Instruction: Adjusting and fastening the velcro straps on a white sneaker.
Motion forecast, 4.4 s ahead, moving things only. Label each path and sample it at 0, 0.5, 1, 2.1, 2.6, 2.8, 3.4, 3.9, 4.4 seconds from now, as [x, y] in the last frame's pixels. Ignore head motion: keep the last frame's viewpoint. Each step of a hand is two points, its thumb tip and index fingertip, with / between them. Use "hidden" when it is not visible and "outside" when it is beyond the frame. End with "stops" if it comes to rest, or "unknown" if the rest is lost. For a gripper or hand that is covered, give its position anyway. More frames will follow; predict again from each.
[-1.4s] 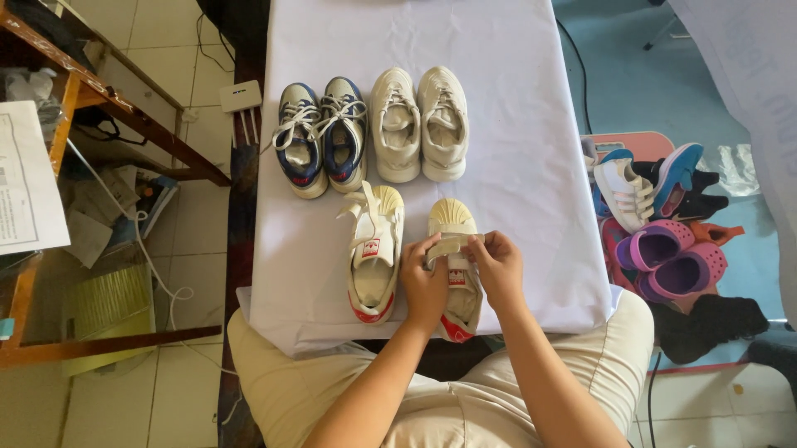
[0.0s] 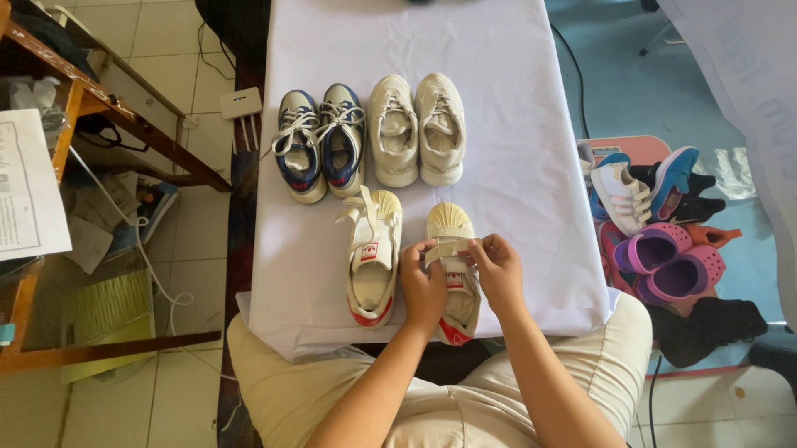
left hand: [432, 264]/[433, 245] [431, 253]/[431, 250] [447, 259]/[438, 245] [447, 242]/[435, 252] [441, 244]/[431, 252] stops

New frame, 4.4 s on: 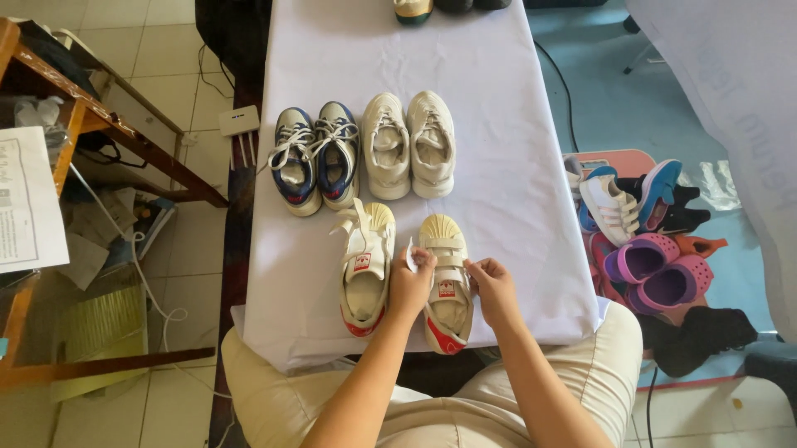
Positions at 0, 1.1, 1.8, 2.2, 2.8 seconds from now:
left hand: [434, 258]/[425, 258] [431, 268]/[433, 258] [440, 279]/[434, 262] [438, 277]/[436, 264] [431, 275]/[434, 265]
right hand: [465, 264]/[469, 276] [453, 274]/[458, 264] stops

